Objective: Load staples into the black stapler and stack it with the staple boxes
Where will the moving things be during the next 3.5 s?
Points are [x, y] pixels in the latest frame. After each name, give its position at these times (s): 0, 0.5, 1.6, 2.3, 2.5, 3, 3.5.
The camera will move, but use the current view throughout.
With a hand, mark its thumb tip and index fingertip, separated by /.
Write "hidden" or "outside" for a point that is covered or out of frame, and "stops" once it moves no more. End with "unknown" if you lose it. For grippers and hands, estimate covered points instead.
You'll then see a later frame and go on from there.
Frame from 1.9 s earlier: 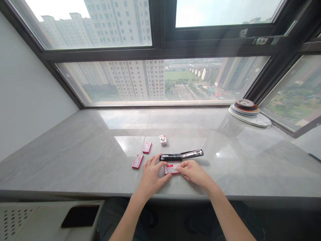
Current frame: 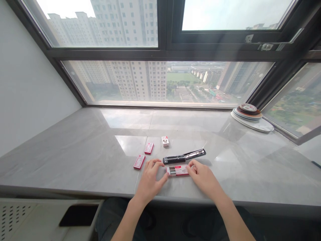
black stapler: [184, 157] [184, 157] [173, 156] [179, 161] [179, 162] [150, 157] [138, 153]
red and white staple box: [180, 170] [177, 170] [150, 165] hidden hidden hidden hidden
red and white staple box: [149, 148] [149, 148] [149, 148] [155, 143] [158, 142] [139, 149] hidden
small white printed box: [165, 141] [165, 141] [165, 141] [165, 141] [165, 143] [145, 150] [134, 146]
left hand: [166, 172]/[166, 168] [172, 167]/[173, 167] [152, 164]/[150, 165] [167, 151]/[164, 139] [167, 151]/[169, 143] [145, 159]/[148, 152] [132, 152]/[136, 147]
right hand: [188, 168]/[190, 173] [197, 164]/[198, 165] [171, 158]/[175, 154] [177, 157]/[176, 156] [180, 161]/[182, 155] [148, 164]/[150, 155] [136, 168]/[140, 152]

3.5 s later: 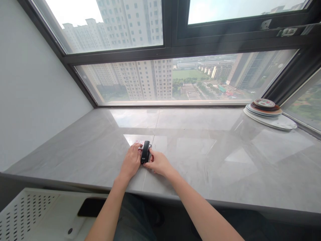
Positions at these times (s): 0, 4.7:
left hand: [139, 151]/[143, 145] [181, 185]/[185, 178]
right hand: [144, 166]/[147, 151] [190, 169]/[190, 155]

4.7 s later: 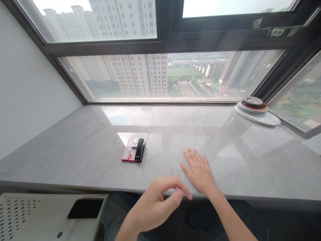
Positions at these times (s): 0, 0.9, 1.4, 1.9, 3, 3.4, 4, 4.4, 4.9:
black stapler: [140, 150] [140, 150] [175, 150] [184, 148] stops
red and white staple box: [132, 155] [132, 155] [132, 155] [132, 155] [183, 169] [180, 169] [186, 168] [182, 171] [183, 171]
left hand: [175, 182]/[179, 174] [166, 174]/[171, 164] [171, 167]/[174, 159] [173, 165]/[172, 152] [176, 173]/[178, 159] [175, 173]/[177, 158] [173, 168]/[174, 158] [168, 161]/[168, 160] [176, 168]/[177, 166]
right hand: [184, 165]/[184, 151] [135, 148]/[142, 140] [170, 151]/[168, 146] [203, 141]/[197, 141] [189, 166]/[194, 174] [183, 166]/[184, 169] [193, 171]/[189, 165] [182, 174]/[180, 166] [185, 176]/[184, 170]

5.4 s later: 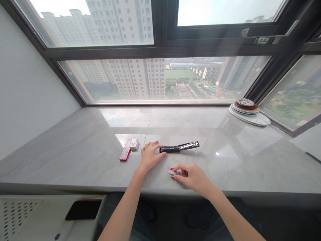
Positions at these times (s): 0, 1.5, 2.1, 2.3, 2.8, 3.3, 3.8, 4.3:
black stapler: [179, 148] [181, 156] [172, 155] [170, 156] [185, 153] [177, 159] stops
red and white staple box: [175, 172] [177, 171] [177, 171] [177, 171] [168, 167] [171, 163] stops
red and white staple box: [125, 154] [125, 154] [125, 154] [125, 154] [125, 154] [125, 154] [145, 165] [172, 163]
left hand: [164, 153]/[162, 147] [167, 162]/[167, 156] [167, 162]/[167, 156] [166, 162]/[166, 156] [167, 174]/[178, 163] [163, 163]/[161, 151] [147, 172]/[148, 158] [176, 175]/[176, 161]
right hand: [175, 176]/[175, 174] [176, 163]/[174, 160] [175, 155]/[175, 151] [173, 159]/[172, 156] [184, 150]/[185, 151] [179, 156]/[179, 155] stops

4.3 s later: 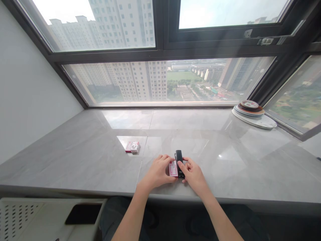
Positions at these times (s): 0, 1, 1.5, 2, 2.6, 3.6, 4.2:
black stapler: [180, 163] [179, 163] [180, 164] [180, 164] [176, 164] [231, 154] [230, 155]
red and white staple box: [129, 147] [144, 169] [174, 168] [173, 168] [169, 169] [227, 159] [225, 159]
small white printed box: [135, 147] [135, 147] [135, 147] [138, 147] [169, 156] [217, 146] [216, 148]
left hand: [178, 180]/[177, 166] [146, 175]/[146, 163] [181, 183]/[179, 162] [139, 142]/[140, 144] [166, 152]/[168, 156] [220, 144]/[209, 141] [153, 166]/[153, 161]
right hand: [180, 162]/[181, 160] [180, 162]/[180, 160] [181, 161]/[180, 161] [177, 182]/[180, 160] [173, 179]/[172, 166] [233, 167]/[230, 157] [190, 176]/[187, 161]

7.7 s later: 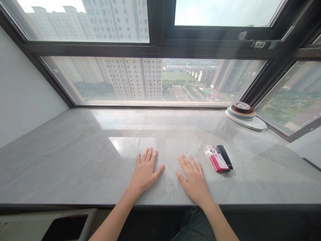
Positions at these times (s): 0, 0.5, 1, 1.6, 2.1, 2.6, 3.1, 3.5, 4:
black stapler: [225, 157] [225, 157] [194, 159] [184, 160] [184, 161] [184, 161] [184, 161] [174, 163] [174, 162]
red and white staple box: hidden hidden hidden hidden [159, 164] [159, 164] [160, 163] [170, 178] [170, 178]
red and white staple box: [220, 162] [220, 162] [189, 163] [158, 160] [145, 150] [136, 166] stops
small white printed box: [212, 150] [212, 150] [187, 151] [162, 150] stops
right hand: [180, 172]/[180, 158] [219, 158]/[218, 151] [194, 157]/[191, 157] [185, 158]/[185, 154] [185, 159]/[186, 156] [186, 160]/[186, 156] [183, 162]/[189, 154] [179, 165]/[175, 158] [190, 151]/[184, 150]

